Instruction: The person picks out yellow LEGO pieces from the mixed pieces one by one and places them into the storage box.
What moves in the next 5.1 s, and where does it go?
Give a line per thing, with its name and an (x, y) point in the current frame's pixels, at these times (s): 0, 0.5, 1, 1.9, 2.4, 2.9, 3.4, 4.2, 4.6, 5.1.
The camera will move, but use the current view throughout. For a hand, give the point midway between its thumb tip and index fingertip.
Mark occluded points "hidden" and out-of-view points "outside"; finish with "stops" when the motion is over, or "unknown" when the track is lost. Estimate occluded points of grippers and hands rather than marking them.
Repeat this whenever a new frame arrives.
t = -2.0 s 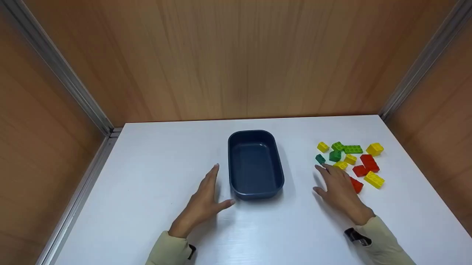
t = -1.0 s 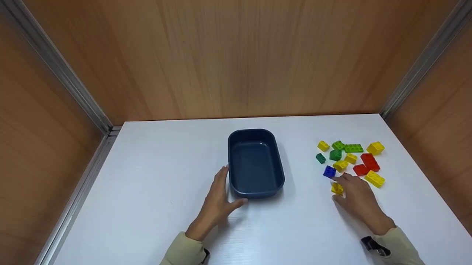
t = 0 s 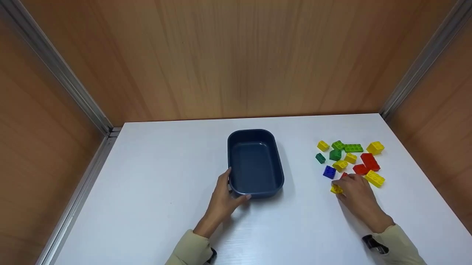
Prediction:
small square yellow LEGO brick: (336, 189) (332, 185) (313, 175) (277, 172) (267, 169) (257, 165) (250, 167) (243, 168) (241, 174) (242, 178)
right hand: (332, 192) (327, 186) (308, 176) (271, 172) (261, 169) (252, 167) (245, 166) (238, 167) (237, 173) (237, 177)

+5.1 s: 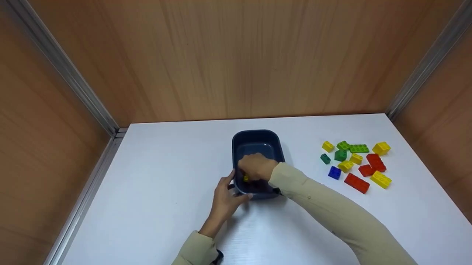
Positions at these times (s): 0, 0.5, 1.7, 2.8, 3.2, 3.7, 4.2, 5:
right hand: (242, 177) (243, 180) (256, 168) (285, 170) (300, 174) (316, 180) (335, 184) (355, 195)

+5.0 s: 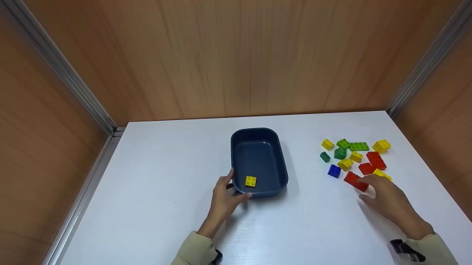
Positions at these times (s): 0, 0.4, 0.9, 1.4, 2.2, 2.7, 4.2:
rectangular yellow LEGO brick: (382, 175) (382, 175) (382, 175) (382, 175) (381, 177) (384, 177) (330, 168)
right hand: (355, 193) (368, 197) (382, 191) (385, 183) (382, 181) (385, 180) (329, 170)

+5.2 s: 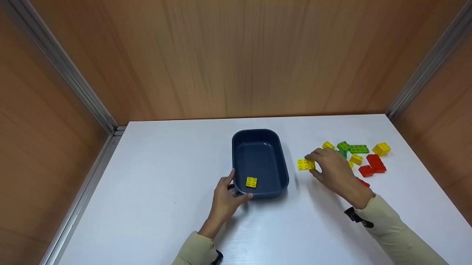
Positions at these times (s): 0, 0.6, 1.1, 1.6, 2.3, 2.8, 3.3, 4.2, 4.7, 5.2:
rectangular yellow LEGO brick: (306, 164) (284, 158) (269, 154) (263, 153) (253, 155) (248, 160) (247, 165) (246, 167) stops
right hand: (305, 164) (282, 159) (267, 155) (262, 153) (251, 154) (247, 160) (245, 164) (248, 168) (249, 162) (263, 153)

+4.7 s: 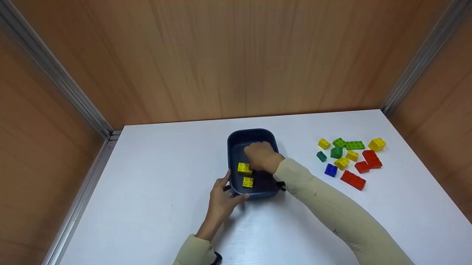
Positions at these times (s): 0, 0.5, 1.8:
right hand: (245, 163) (258, 153) (313, 162)

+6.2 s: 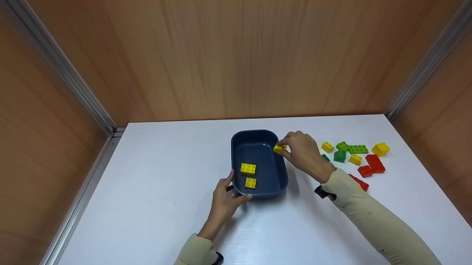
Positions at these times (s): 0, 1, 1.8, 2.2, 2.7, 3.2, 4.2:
small yellow LEGO brick: (280, 149) (257, 149) (246, 153) (245, 156) (247, 158) stops
right hand: (276, 148) (253, 147) (243, 150) (242, 152) (243, 155) (244, 155) (270, 140)

